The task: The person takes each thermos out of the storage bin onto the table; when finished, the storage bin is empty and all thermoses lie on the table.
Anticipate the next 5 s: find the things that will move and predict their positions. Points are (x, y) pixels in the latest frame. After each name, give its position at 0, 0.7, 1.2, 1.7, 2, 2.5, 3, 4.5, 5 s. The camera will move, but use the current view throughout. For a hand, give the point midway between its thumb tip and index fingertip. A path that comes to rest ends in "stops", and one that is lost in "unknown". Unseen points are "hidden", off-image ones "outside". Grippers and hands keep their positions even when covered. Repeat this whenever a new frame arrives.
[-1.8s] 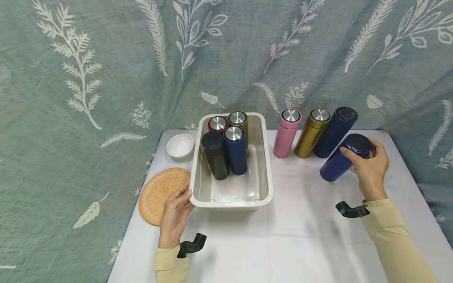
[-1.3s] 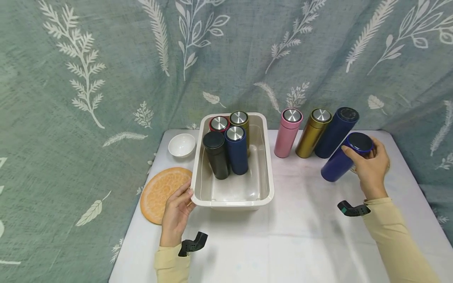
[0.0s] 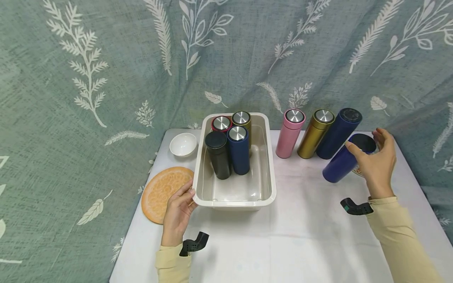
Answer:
navy thermos with silver lid: (239, 151) (239, 151) (239, 151) (239, 151) (239, 151) (239, 151) (240, 152) (249, 158) (250, 157)
right hand: (354, 134) (316, 121) (272, 125) (246, 135) (238, 139) (231, 139) (232, 141) (236, 147) (239, 144)

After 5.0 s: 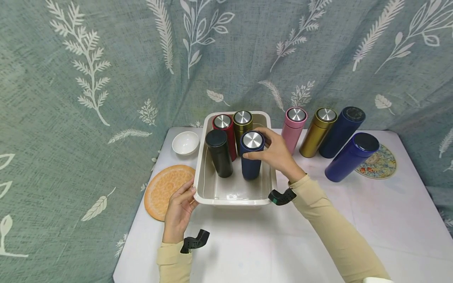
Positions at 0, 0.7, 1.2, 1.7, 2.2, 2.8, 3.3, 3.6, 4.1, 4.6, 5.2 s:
navy thermos with silver lid: (251, 156) (264, 145) (293, 136) (315, 142) (320, 153) stops
right hand: (240, 143) (257, 129) (293, 118) (315, 124) (317, 133) (319, 137) (317, 138) (317, 138) stops

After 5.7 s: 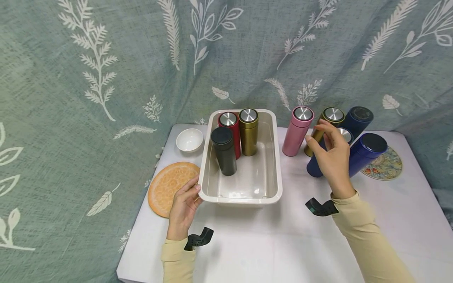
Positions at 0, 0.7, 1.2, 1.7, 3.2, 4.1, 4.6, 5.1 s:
black thermos: (224, 151) (224, 151) (224, 151) (224, 151) (225, 153) (229, 156) (231, 156) (236, 162)
right hand: (303, 131) (252, 135) (231, 140) (221, 140) (215, 142) (215, 148) (218, 149) (222, 151)

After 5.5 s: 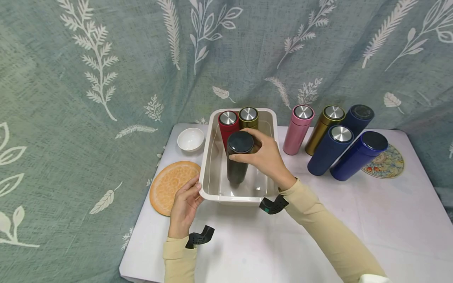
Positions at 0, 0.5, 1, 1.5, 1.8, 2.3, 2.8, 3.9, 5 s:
black thermos: (239, 158) (255, 141) (300, 129) (308, 140) (302, 147) (299, 149) stops
right hand: (226, 144) (248, 128) (301, 110) (305, 119) (296, 127) (292, 131) (292, 132) (292, 130) (255, 122)

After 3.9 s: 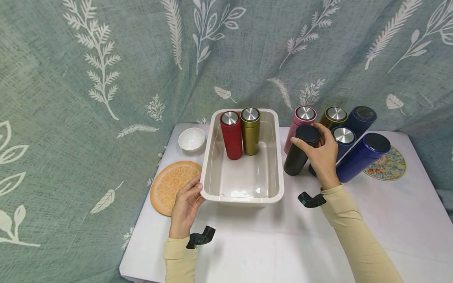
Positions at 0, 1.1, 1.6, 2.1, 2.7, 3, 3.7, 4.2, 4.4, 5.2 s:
gold thermos with silver lid: (251, 131) (251, 131) (251, 131) (248, 132) (250, 134) (250, 135) (254, 142) (259, 136) (263, 134) (309, 146)
right hand: (294, 131) (257, 122) (247, 120) (241, 119) (243, 123) (242, 124) (244, 128) (253, 122) (258, 120) (305, 133)

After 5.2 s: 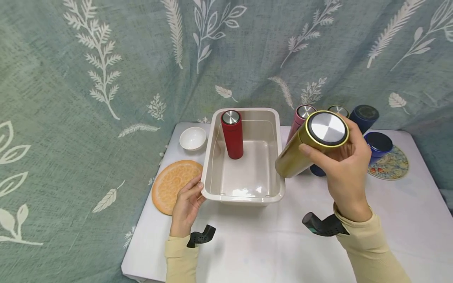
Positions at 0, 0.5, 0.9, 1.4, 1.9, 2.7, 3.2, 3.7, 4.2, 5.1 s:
gold thermos with silver lid: (309, 146) (324, 166) (315, 178) (307, 178) (304, 179) (296, 179) stops
right hand: (306, 132) (321, 150) (311, 160) (302, 165) (298, 165) (298, 165) (301, 155) (278, 141) (244, 135) (233, 124)

